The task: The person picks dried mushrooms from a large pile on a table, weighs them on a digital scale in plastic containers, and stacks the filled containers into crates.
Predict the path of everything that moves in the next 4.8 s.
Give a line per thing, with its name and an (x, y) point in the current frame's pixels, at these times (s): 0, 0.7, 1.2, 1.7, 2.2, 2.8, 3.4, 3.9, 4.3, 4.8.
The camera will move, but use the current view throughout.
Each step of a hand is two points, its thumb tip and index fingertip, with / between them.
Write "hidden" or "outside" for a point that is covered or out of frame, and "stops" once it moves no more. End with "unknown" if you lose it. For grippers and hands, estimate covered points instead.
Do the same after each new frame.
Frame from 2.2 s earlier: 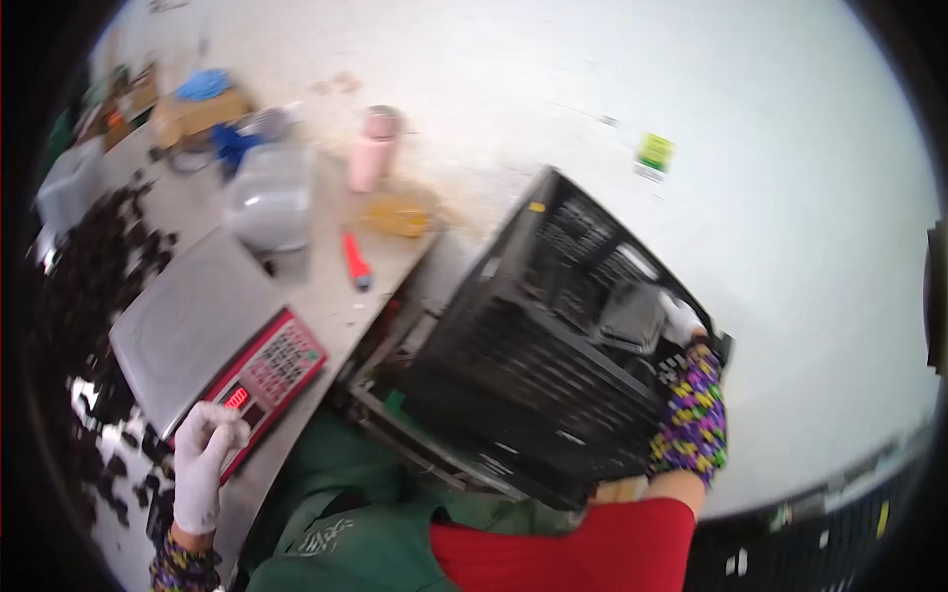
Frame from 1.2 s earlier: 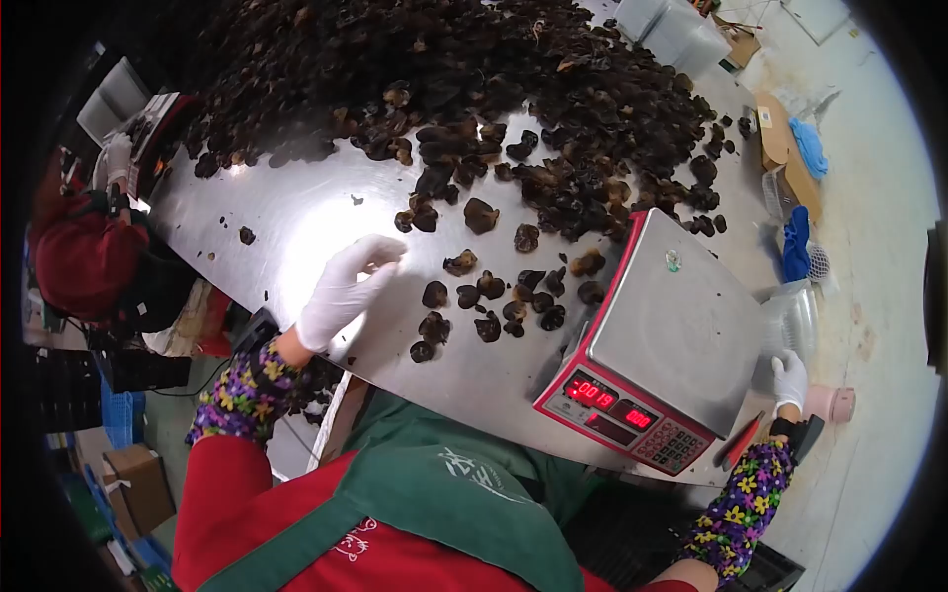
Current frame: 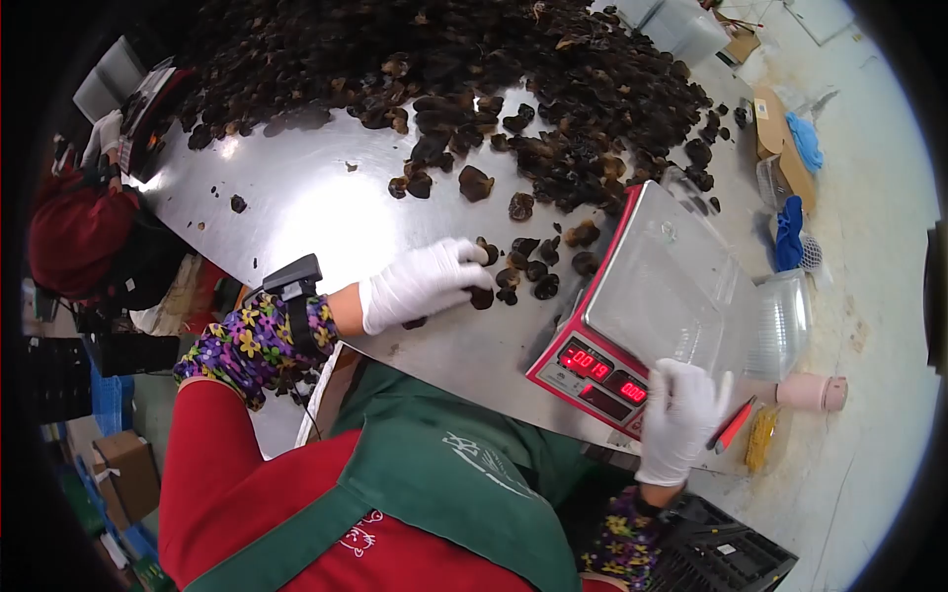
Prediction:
handful of dark mushrooms: (483, 275) (650, 319) (652, 299) hidden hidden hidden hidden hidden hidden hidden
handful of dark mushrooms: (529, 268) (537, 277) (542, 283) (683, 334) (628, 343) (628, 343) (628, 343) (628, 343) (628, 343) hidden
dark mushroom piece: hidden hidden hidden hidden (519, 118) (529, 117) (282, 279) hidden hidden hidden
handful of dark mushrooms: hidden hidden hidden hidden hidden (422, 301) (422, 301) (419, 304) (472, 227) (518, 210)
left hand: (464, 294)/(489, 285) (641, 343)/(677, 315) (528, 306)/(538, 289) (662, 349)/(684, 323) (606, 215)/(612, 180) (521, 150)/(543, 142) (286, 286)/(293, 267) (415, 331)/(440, 302) (464, 235)/(496, 209) (526, 219)/(537, 213)
right hand: (656, 373)/(663, 368) (630, 384)/(645, 360) (641, 394)/(660, 372) (646, 400)/(655, 381) (657, 396)/(666, 383) unknown

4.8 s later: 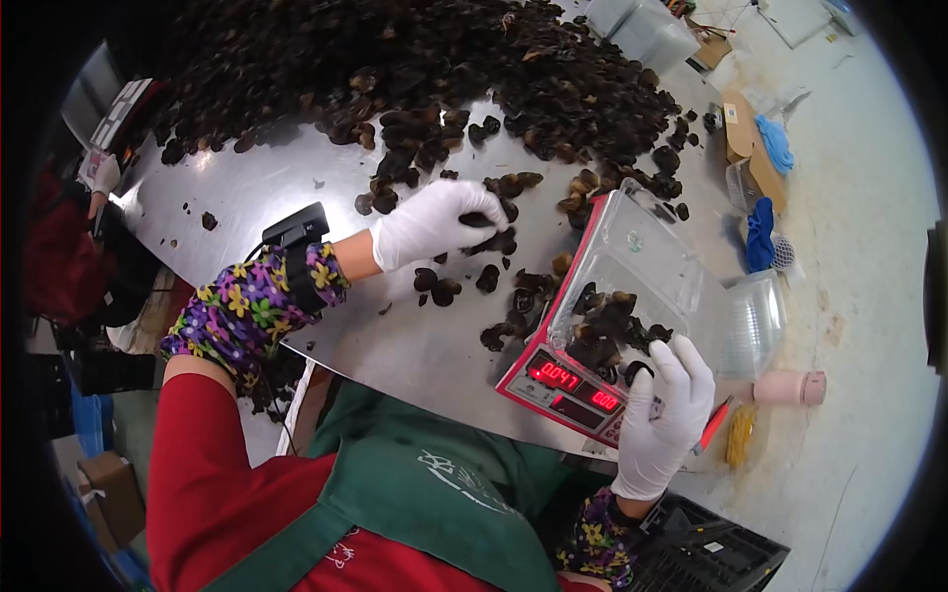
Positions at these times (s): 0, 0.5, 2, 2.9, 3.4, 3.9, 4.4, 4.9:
handful of dark mushrooms: (481, 225) (616, 310) hidden hidden hidden hidden hidden hidden
handful of dark mushrooms: hidden (401, 181) (368, 182) (635, 319) (649, 334) hidden hidden hidden
left hand: (489, 234)/(500, 227) (625, 351)/(667, 291) (385, 189)/(383, 180) (630, 318)/(659, 300) (620, 299)/(645, 269) (504, 253)/(527, 227) (527, 299)/(543, 282) (499, 226)/(500, 220)
right hand: (642, 376)/(657, 345) (656, 405)/(669, 382) (665, 405)/(671, 390) (661, 401)/(672, 383) (668, 396)/(694, 365) (658, 388)/(683, 355) (672, 401)/(691, 373) (706, 392)/(717, 369)

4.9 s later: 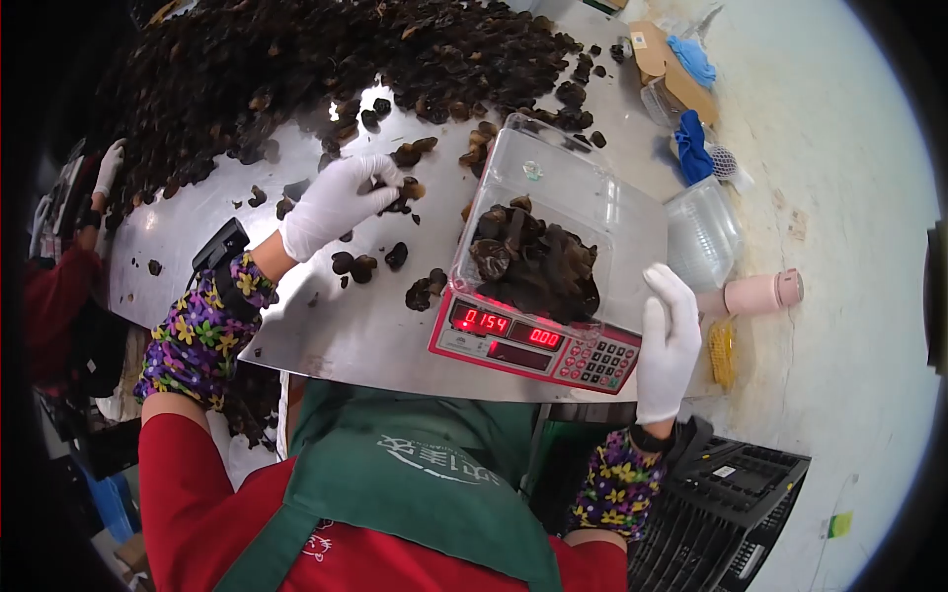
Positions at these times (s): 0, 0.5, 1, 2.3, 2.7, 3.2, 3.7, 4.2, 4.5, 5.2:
handful of dark mushrooms: (364, 265) (364, 265) (364, 265) (364, 265) (364, 265) (364, 265) (364, 265) (361, 267) (391, 256) (482, 211)
left hand: (390, 191)/(391, 186) (530, 233)/(541, 217) (528, 255)/(552, 221) (219, 360)/(213, 317) (413, 237)/(431, 213) (370, 216)/(385, 204) (337, 238)/(343, 217) (354, 276)/(367, 252) (390, 269)/(405, 243) (496, 231)/(521, 201)
right hand: (648, 302)/(652, 274) (642, 238)/(633, 218) (576, 272)/(586, 256) (625, 299)/(626, 288) (601, 293)/(605, 280) (534, 255)/(528, 230) (622, 292)/(629, 260) (637, 329)/(636, 309) (640, 333)/(640, 313) (639, 333)/(642, 316)

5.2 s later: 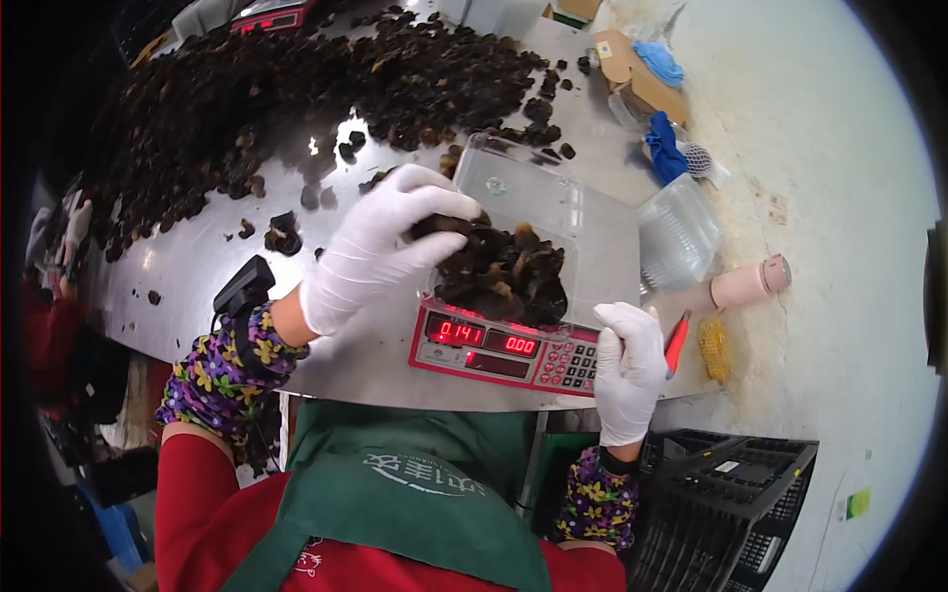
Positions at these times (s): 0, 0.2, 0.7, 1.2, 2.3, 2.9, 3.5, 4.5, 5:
clear plastic clamshell container: (507, 234) (507, 234) (507, 234) (507, 234) (507, 234) (507, 234) (505, 260) (507, 272) (592, 300)
handful of dark mushrooms: (441, 228) (504, 264) (481, 253) hidden hidden hidden hidden hidden hidden
left hand: (450, 243)/(469, 214) (506, 286)/(540, 248) (388, 298)/(396, 268) (397, 229)/(409, 217) (332, 215)/(339, 197) (415, 242)/(420, 206) (414, 274)/(426, 264) (432, 314)/(420, 299) (520, 393)/(512, 369)
right hand: (606, 330)/(605, 312) (602, 334)/(601, 317) (608, 307)/(604, 291) (502, 214)/(506, 205) (597, 270)/(596, 252) (617, 226)/(607, 211) (590, 300)/(597, 262) (567, 331)/(568, 331) (633, 378)/(646, 327)

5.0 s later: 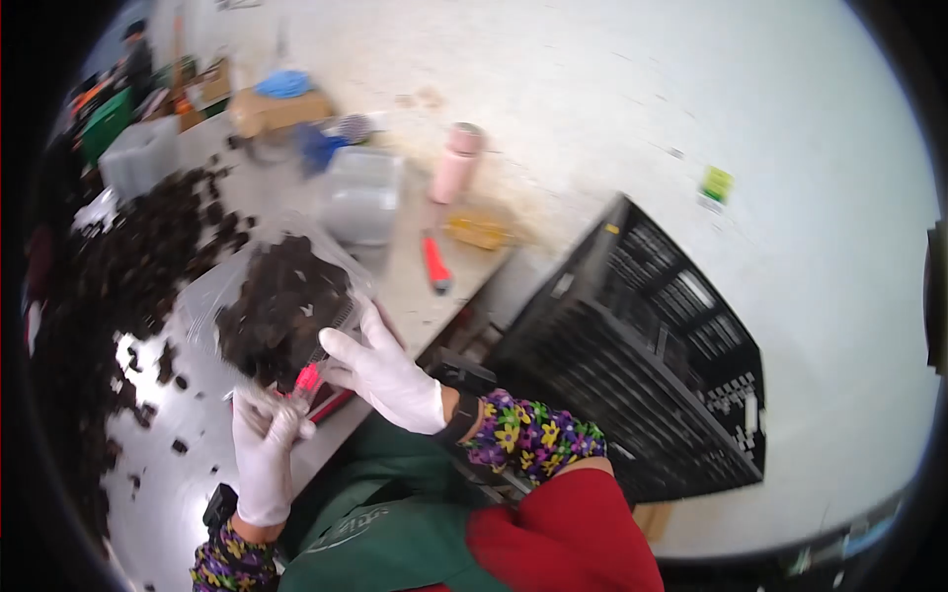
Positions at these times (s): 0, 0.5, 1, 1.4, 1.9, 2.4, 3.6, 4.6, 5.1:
clear plastic clamshell container: (284, 311) (718, 323) hidden hidden hidden hidden hidden hidden hidden
clear plastic clamshell container: hidden hidden hidden hidden (369, 182) (294, 255) (245, 316) (258, 312) (258, 312)
handful of dark mushrooms: hidden hidden hidden (142, 415) (142, 415) (149, 397) (231, 346) (235, 329) (235, 329)
large clump of dark mushrooms: hidden hidden hidden hidden hidden hidden hidden (65, 386) (123, 390)
left hand: (290, 408)/(275, 399) (287, 388)/(288, 389) (255, 403)/(262, 397) (202, 470)/(207, 460) (138, 444)/(134, 435) (154, 398)/(148, 389) (210, 376)/(204, 354) unknown
right hand: (325, 329)/(336, 287) (743, 314)/(741, 308) (752, 286)/(749, 276) (360, 199)/(352, 177) (383, 207)/(388, 197) (294, 284)/(285, 279) (284, 380)/(267, 370) (229, 496)/(202, 474) (232, 495)/(203, 479)

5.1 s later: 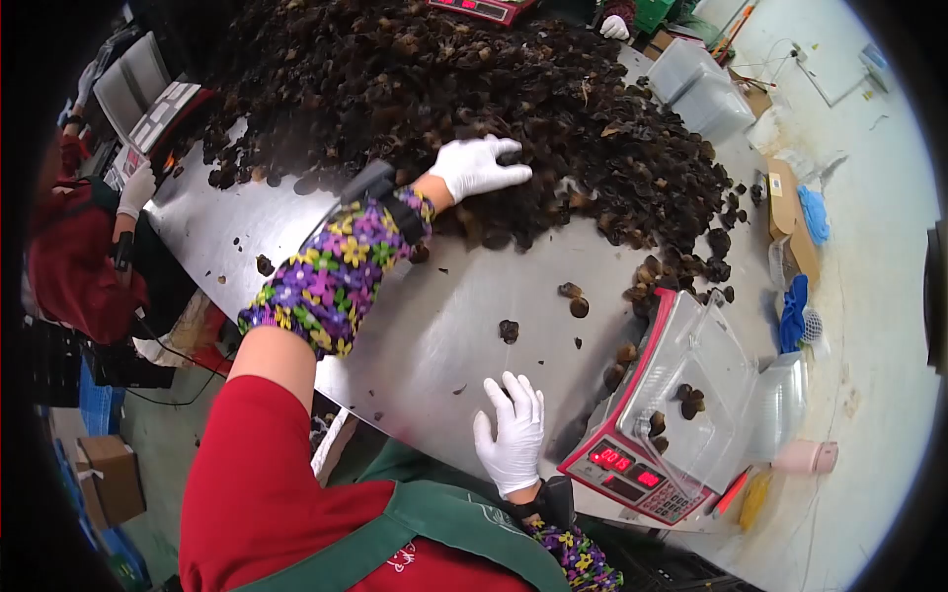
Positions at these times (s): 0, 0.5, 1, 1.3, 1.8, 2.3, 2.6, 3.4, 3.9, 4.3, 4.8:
large clump of dark mushrooms: (511, 192) (504, 307) stops
small cluster of dark mushrooms: hidden hidden hidden hidden hidden hidden hidden hidden hidden (529, 252) (451, 271)
left hand: (527, 176)/(511, 148) (490, 365)/(508, 334) (387, 293)/(382, 292) (527, 299)/(536, 293) (356, 314)/(351, 307) (311, 331)/(314, 315) (516, 326)/(528, 314) (355, 337)/(352, 342) (335, 344)/(332, 320) (519, 260)/(534, 244) (429, 242)/(472, 250)
right hand: (484, 417)/(490, 382) (487, 426)/(495, 396) (522, 443)/(525, 417) (567, 401)/(577, 368) (576, 377)/(580, 364) (694, 439)/(708, 419) outside/(702, 584) outside (501, 429)/(502, 410) stops

